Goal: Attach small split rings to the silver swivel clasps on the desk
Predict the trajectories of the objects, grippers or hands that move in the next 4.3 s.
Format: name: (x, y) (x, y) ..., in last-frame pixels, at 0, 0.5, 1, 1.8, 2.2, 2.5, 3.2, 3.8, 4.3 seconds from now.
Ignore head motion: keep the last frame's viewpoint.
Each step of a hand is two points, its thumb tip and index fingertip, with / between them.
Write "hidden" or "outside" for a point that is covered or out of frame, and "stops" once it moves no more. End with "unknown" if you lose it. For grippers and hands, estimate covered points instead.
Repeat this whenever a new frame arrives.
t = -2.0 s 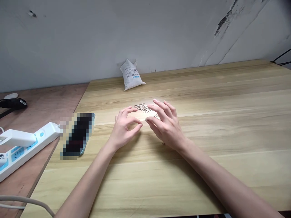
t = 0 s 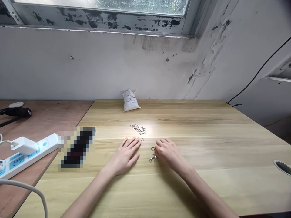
small silver split ring: hidden (125, 145) (125, 144) (131, 141) (134, 140) (135, 138) (137, 141) (138, 143) (137, 143)
small silver split ring: (142, 140) (138, 145) (138, 145) (138, 145) (138, 145) (138, 145) (138, 145) hidden hidden
silver swivel clasp: (153, 149) (152, 145) (148, 141) (149, 138) (142, 142) (138, 138) (140, 140) (140, 143) (138, 144)
left hand: (138, 155)/(143, 142) (118, 155)/(121, 145) (125, 145)/(126, 146) (119, 146)/(122, 149) (134, 140)/(134, 140) (134, 139)/(136, 138) (137, 142)/(137, 143) (138, 143)/(137, 144) (138, 144)/(139, 144)
right hand: (157, 146)/(158, 152) (157, 143)/(157, 148) (152, 142)/(152, 145) (149, 140)/(150, 143) (142, 141)/(143, 142) (141, 137)/(139, 136) (143, 139)/(141, 139) (140, 145)/(135, 144) (141, 145)/(136, 146)

